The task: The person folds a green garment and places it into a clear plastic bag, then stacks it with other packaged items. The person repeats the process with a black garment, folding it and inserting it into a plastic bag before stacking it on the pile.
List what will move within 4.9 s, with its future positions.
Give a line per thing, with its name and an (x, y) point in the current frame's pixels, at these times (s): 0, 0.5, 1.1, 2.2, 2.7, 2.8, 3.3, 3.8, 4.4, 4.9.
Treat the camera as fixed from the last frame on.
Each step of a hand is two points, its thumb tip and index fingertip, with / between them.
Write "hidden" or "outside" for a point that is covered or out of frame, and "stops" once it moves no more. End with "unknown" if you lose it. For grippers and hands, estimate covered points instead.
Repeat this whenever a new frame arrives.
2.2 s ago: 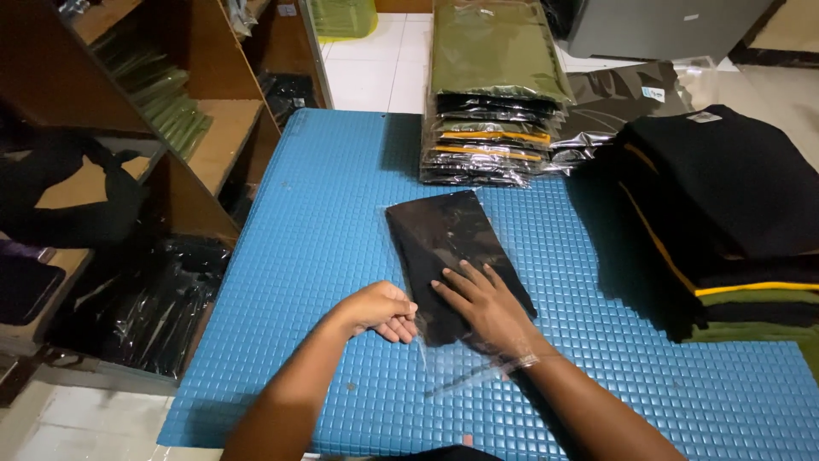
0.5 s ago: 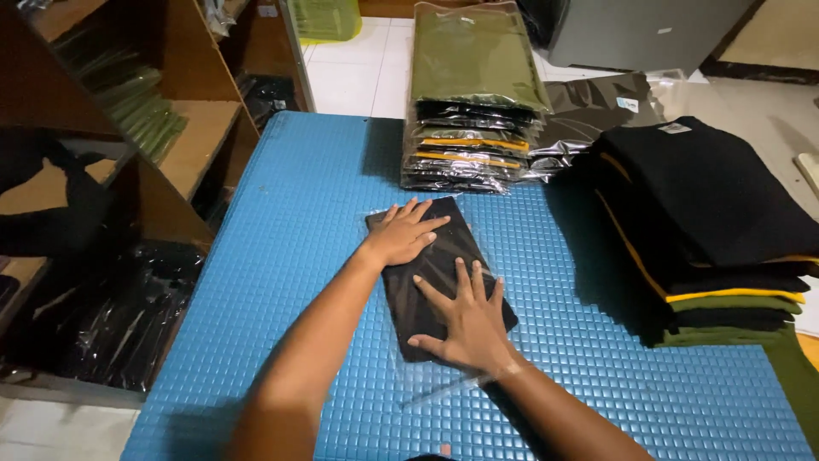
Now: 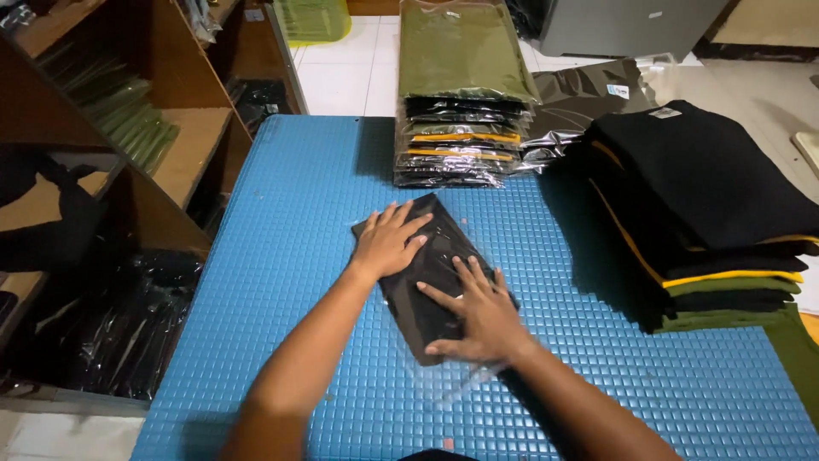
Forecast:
black shirt in clear plastic bag: (435, 279) (419, 306) (420, 303) (417, 313) (425, 322) (427, 319) (437, 302) stops
left hand: (424, 238)/(430, 216) (404, 288)/(391, 254) (398, 271)/(383, 246) (379, 278)/(349, 284) (431, 310)/(424, 258) (431, 307)/(413, 258) (418, 273)/(403, 236) (433, 337)/(412, 281) (408, 281)/(393, 254) (398, 253)/(376, 240)
right hand: (427, 360)/(419, 288) (509, 316)/(498, 296) (397, 325)/(412, 254) (492, 342)/(490, 260) (432, 318)/(437, 271) (427, 307)/(428, 268) (464, 260)/(458, 230) (428, 400)/(443, 301) (504, 292)/(508, 259) (494, 261)/(513, 241)

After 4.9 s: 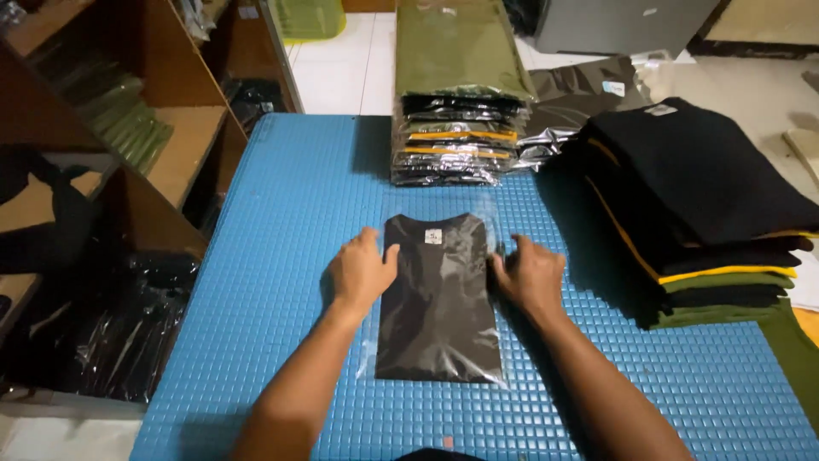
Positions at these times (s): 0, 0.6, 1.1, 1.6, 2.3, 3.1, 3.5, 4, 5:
black shirt in clear plastic bag: (436, 297) (434, 308) (440, 316) (453, 189) (455, 49) (458, 41) (454, 57) stops
left hand: (397, 251)/(375, 239) (397, 275)/(385, 271) (403, 285)/(394, 268) (411, 162)/(390, 125) (398, 58)/(401, 63) (408, 68)/(382, 61) (413, 142)/(392, 137) (393, 377)/(404, 331) outside
right hand: (493, 258)/(511, 239) (470, 310)/(492, 254) (480, 322)/(482, 272) (508, 202)/(524, 135) (504, 58)/(518, 46) (515, 82)/(519, 73) (521, 134)/(539, 125) (571, 271)/(574, 244) (334, 410)/(310, 348)

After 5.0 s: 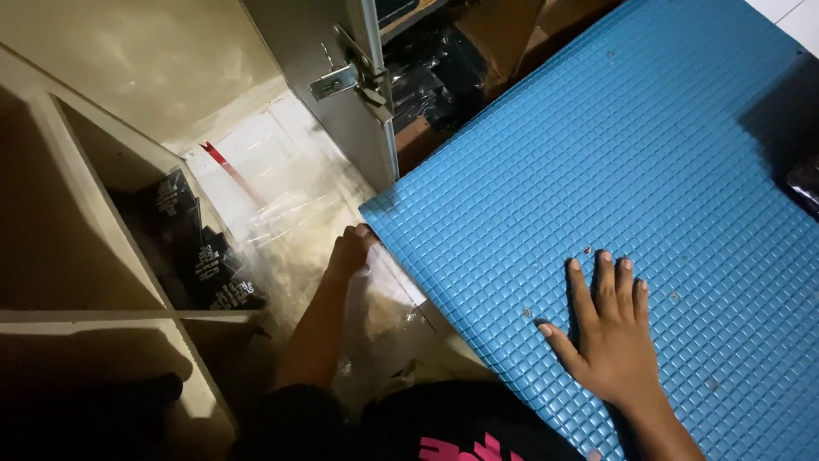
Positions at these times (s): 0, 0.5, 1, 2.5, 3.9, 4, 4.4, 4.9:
empty clear plastic bag: (326, 282) (321, 271) (423, 255) (662, 237) (772, 242) (769, 247) (791, 343) (785, 379)
left hand: (364, 267)/(375, 242) (352, 259)/(350, 252) (444, 235)/(447, 239) (711, 314)/(738, 260) (764, 324)/(785, 330) (768, 334)/(793, 347) outside outside
right hand: (547, 328)/(576, 262) (548, 325)/(579, 259) (550, 329)/(583, 267) (749, 333)/(741, 344) (779, 364)/(774, 318) (739, 352)/(744, 322) (710, 346)/(780, 302) (706, 326)/(804, 288)

